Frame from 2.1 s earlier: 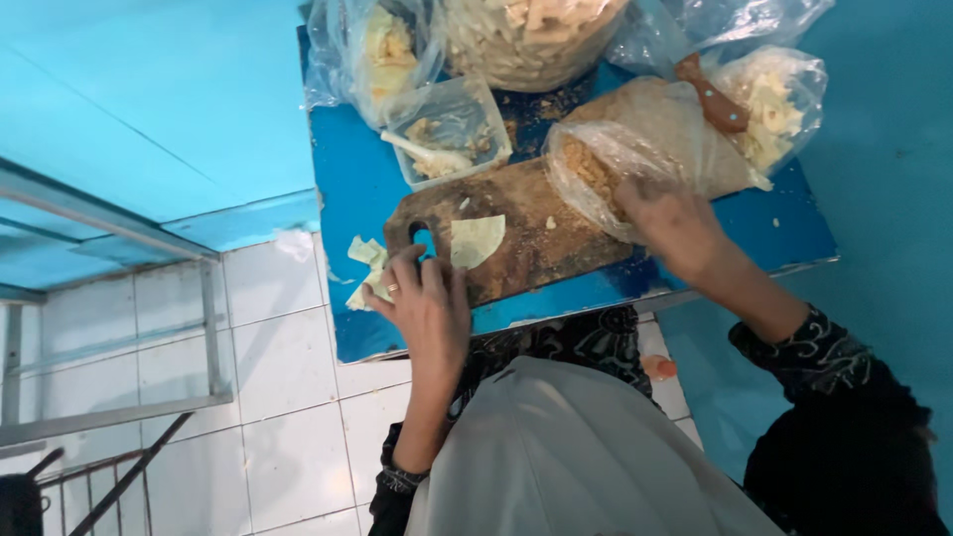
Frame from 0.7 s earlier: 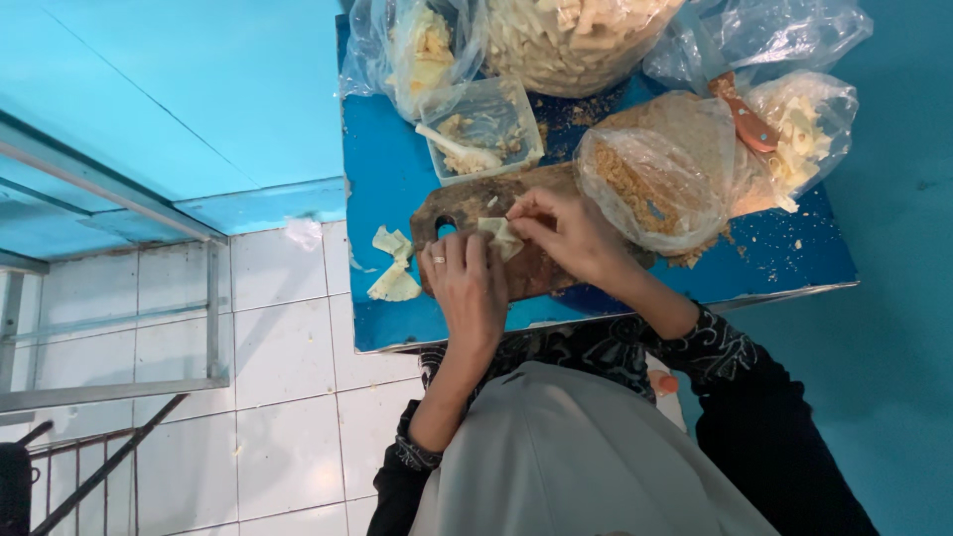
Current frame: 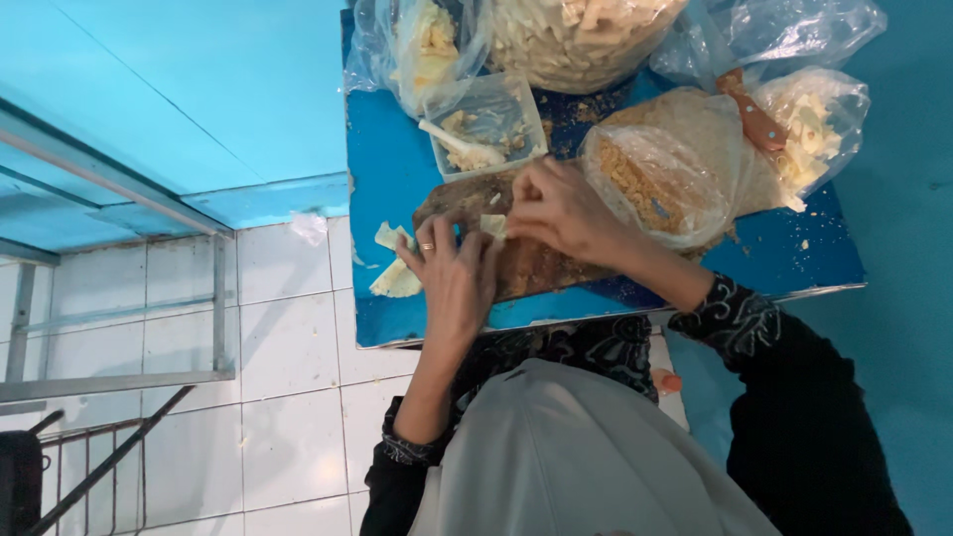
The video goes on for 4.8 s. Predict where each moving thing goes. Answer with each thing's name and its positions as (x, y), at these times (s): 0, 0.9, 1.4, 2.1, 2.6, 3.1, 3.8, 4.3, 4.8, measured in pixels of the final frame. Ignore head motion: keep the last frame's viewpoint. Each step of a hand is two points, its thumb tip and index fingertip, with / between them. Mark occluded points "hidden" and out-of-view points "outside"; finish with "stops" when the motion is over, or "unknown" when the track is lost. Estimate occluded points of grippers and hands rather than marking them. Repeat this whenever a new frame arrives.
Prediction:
thick stack of pale yellow pastry wrappers: hidden hidden hidden hidden hidden hidden hidden (497, 156) (573, 216)
left hand: (492, 245)/(482, 241) (487, 259)/(479, 249) (484, 257)/(480, 241) (375, 278)/(345, 260) (389, 271)/(372, 260) (389, 269)/(368, 257) (386, 266)/(370, 257) (389, 270)/(372, 262) (391, 278)/(362, 263)
right hand: (509, 237)/(519, 223) (506, 254)/(514, 240) (504, 249)/(509, 240) (488, 219)/(499, 200) (580, 112)/(572, 91) (461, 76)/(463, 62) outside (515, 137)/(495, 133) (583, 229)/(592, 199)

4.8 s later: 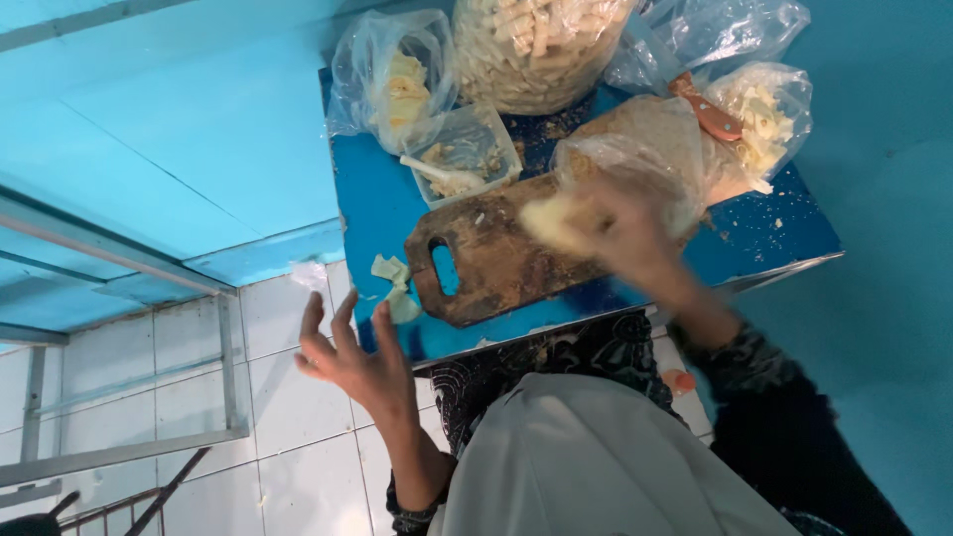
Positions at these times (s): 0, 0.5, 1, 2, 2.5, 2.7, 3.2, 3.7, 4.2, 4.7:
thick stack of pale yellow pastry wrappers: (554, 222) (530, 249) (483, 253) (474, 267) (413, 293) (398, 296) stops
thin stack of pale yellow pastry wrappers: hidden hidden hidden hidden (561, 216) (564, 205) (485, 253) (497, 264) (434, 287) (477, 280)
thin pale pastry wrapper: hidden hidden hidden hidden hidden hidden hidden hidden (525, 213) (498, 240)
left hand: (392, 304)/(363, 293) (519, 271)/(506, 236) (424, 277)/(462, 237) (494, 278)/(460, 241) (397, 290)/(379, 261) (425, 288)/(402, 264) (474, 282)/(490, 261) (496, 280)/(499, 266) (428, 296)/(431, 284) (459, 294)/(487, 286)
right hand: (567, 234)/(571, 206) (534, 247)/(531, 213) (543, 241)/(537, 205) (513, 271)/(507, 263) (590, 216)/(573, 199) (582, 218)/(577, 211) (507, 278)/(511, 258) (526, 268)/(528, 261) (526, 244)/(531, 236) (501, 282)/(497, 266)

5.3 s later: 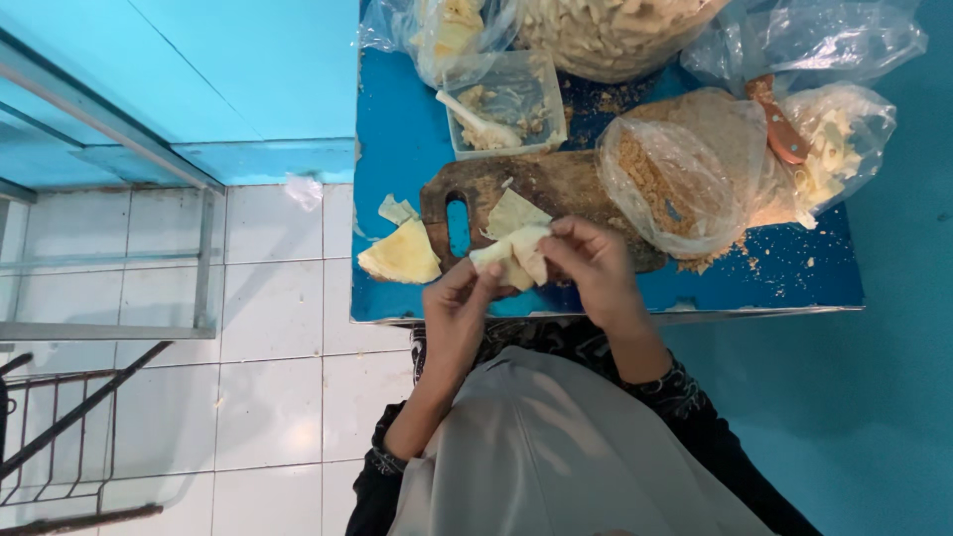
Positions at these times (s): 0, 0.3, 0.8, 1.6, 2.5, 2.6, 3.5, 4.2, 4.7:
thin stack of pale yellow pastry wrappers: (509, 255) (460, 255) (494, 260) (514, 266) (460, 263) (441, 259) (412, 238) hidden hidden
thin pale pastry wrapper: (529, 250) (519, 217) (517, 223) (517, 223) hidden hidden hidden hidden hidden
left hand: (493, 268)/(504, 254) (452, 263)/(464, 249) (469, 267)/(488, 269) (501, 277)/(507, 274) (439, 261)/(437, 256) (425, 258)/(417, 250) (450, 245)/(426, 224) (541, 284)/(522, 257) (537, 283)/(510, 258)
right hand: (553, 237)/(547, 236) (552, 229)/(552, 216) (523, 259)/(524, 238) (530, 286)/(543, 263) (605, 226)/(596, 224) (583, 234)/(580, 229) (575, 206)/(539, 179) (526, 88)/(484, 80) (557, 227)/(516, 214)

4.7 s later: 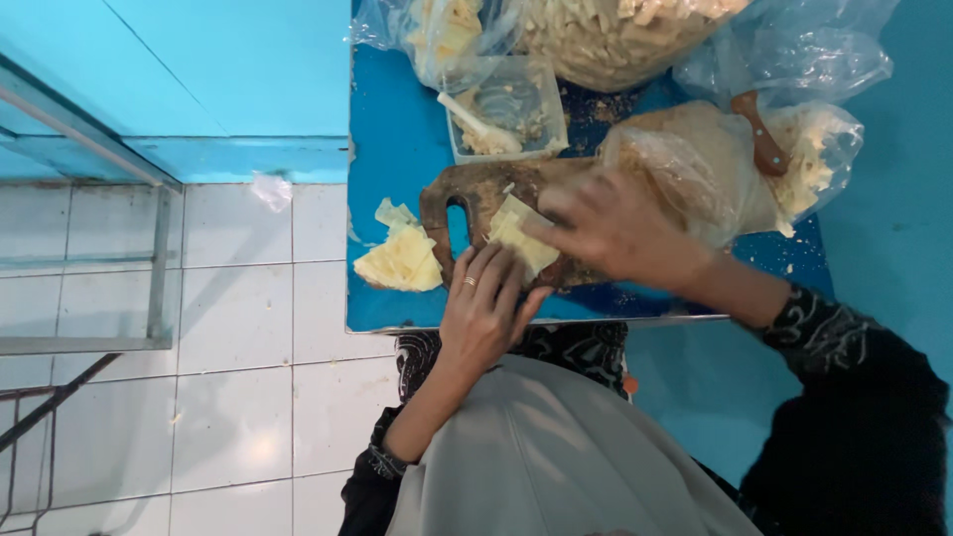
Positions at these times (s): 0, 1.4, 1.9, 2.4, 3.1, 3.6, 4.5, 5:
left hand: (544, 287)/(517, 262) (541, 292)/(526, 269) (508, 287)/(500, 275) (508, 282)/(491, 274) (506, 278)/(501, 278) (521, 264)/(519, 251) (520, 276)/(519, 261) (524, 287)/(524, 262)
right hand: (563, 231)/(525, 218) (646, 174)/(624, 161) (681, 199)/(684, 179) (637, 191)/(656, 176) (530, 266)/(535, 242) (557, 261)/(567, 232) (543, 271)/(555, 243) (543, 271)/(541, 251)

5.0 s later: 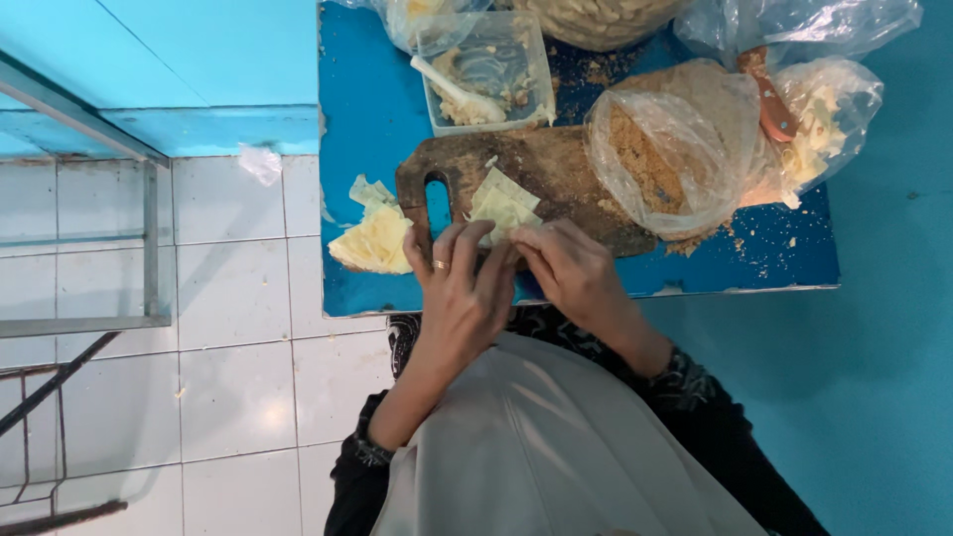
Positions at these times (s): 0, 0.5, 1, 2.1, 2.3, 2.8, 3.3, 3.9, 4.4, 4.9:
thin pale pastry wrapper: (502, 222) (503, 223) (496, 217) (500, 219) (498, 214) (488, 206) (506, 172) (508, 224) (518, 216) hidden
left hand: (504, 268)/(503, 242) (493, 259)/(496, 242) (496, 241)/(489, 230) (488, 238)/(485, 223) (484, 236)/(486, 226) (493, 240)/(474, 196) (479, 232)/(468, 209) (500, 237)/(486, 219) (499, 252)/(498, 221) (471, 239)/(457, 226)
right hand: (524, 250)/(520, 229) (521, 274)/(514, 233) (510, 235)/(511, 227) (512, 227)/(514, 216) (508, 218)/(513, 202) (487, 173)/(502, 154) (512, 184)/(522, 172) (524, 228)/(513, 206) (531, 219)/(521, 211) outside

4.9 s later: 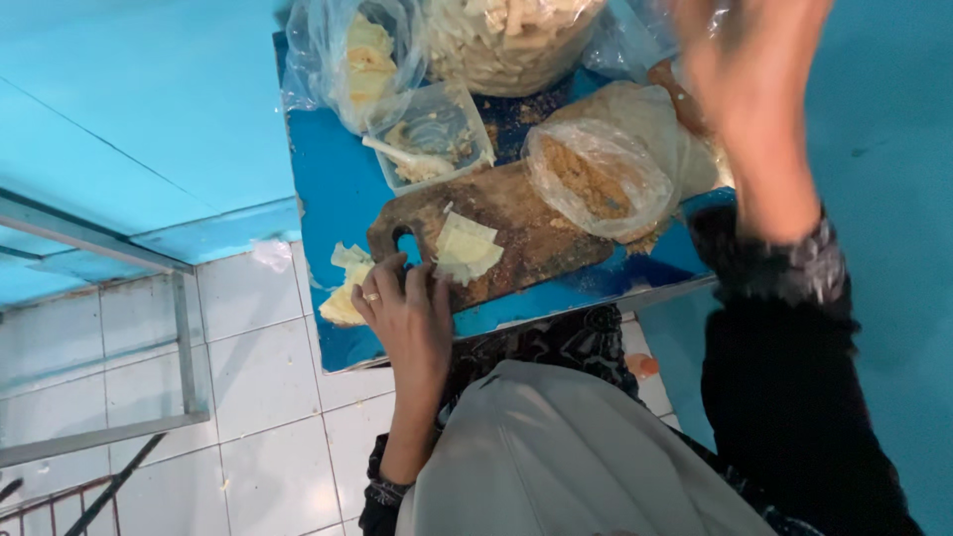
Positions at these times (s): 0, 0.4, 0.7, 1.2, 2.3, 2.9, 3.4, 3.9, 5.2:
thin pale pastry wrapper: (468, 252) (468, 252) (468, 252) (460, 249) (463, 246) (458, 239) (456, 237) (458, 236) (452, 227)
left hand: (442, 277)/(428, 267) (446, 278)/(432, 273) (448, 276)/(444, 273) (442, 272)/(438, 261) (458, 281)/(456, 271) (460, 264)/(452, 258) (452, 266)/(446, 258) (452, 257)/(448, 249) (404, 247)/(394, 231)
right hand: (690, 12)/(689, 10) (613, 194)/(598, 170) (586, 193)/(596, 176) (479, 268)/(471, 249) (479, 268)/(479, 253) (481, 271)/(475, 248) (470, 253)/(472, 243) (467, 250)/(472, 238) (438, 197)/(460, 184)

